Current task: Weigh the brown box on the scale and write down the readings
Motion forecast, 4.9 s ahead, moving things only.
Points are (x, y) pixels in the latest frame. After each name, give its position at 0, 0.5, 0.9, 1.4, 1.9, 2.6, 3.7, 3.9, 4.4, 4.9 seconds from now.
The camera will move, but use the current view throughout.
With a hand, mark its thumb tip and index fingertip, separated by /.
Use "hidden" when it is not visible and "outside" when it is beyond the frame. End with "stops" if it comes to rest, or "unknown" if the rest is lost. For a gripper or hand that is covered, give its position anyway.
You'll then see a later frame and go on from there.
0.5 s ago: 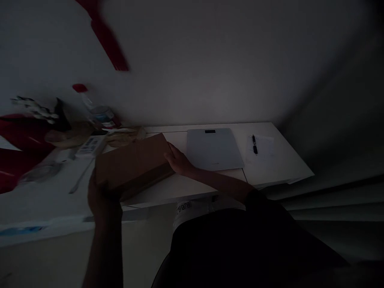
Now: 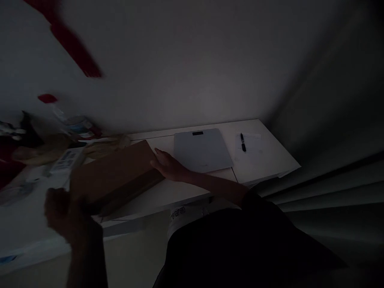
brown cardboard box: (116, 178) (163, 154) stops
black pen: (243, 142) (243, 142) (243, 137) (245, 130) (246, 129) (250, 129) (250, 129) (251, 129) (251, 129) (258, 129)
right hand: (148, 161)/(148, 151) (219, 146)/(220, 150) (241, 143)/(242, 136) (244, 127)/(240, 128) (242, 124)/(240, 130) (240, 130)/(242, 133) (239, 130)/(242, 134) (239, 130)/(242, 133) (240, 129)/(243, 133) (245, 125)/(247, 131)

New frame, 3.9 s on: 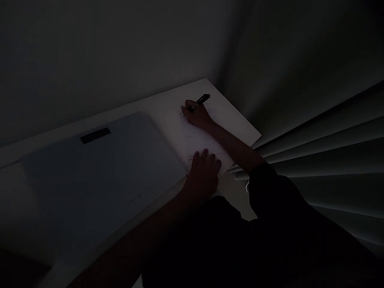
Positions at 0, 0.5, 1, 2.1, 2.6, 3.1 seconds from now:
black pen: (198, 103) (198, 102) (208, 102) (191, 122) (171, 141) (171, 141)
left hand: (213, 174)/(218, 162) (213, 173)/(219, 162) (213, 174)/(219, 162) outside unknown
right hand: (181, 106)/(188, 112) (182, 106)/(189, 112) (187, 97)/(193, 106) (192, 109)/(181, 104) outside unknown

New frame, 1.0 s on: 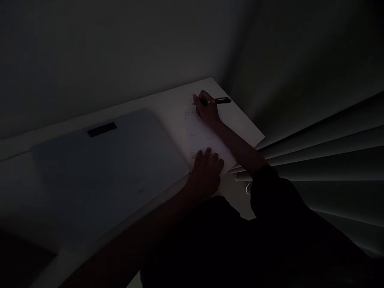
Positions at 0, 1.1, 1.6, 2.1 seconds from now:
brown cardboard box: (19, 260) (19, 260) (19, 260) outside
black pen: (213, 101) (195, 121) (176, 137) (176, 137)
left hand: (215, 173)/(221, 161) outside unknown
right hand: (192, 95)/(198, 105) (197, 108)/(186, 102) outside unknown

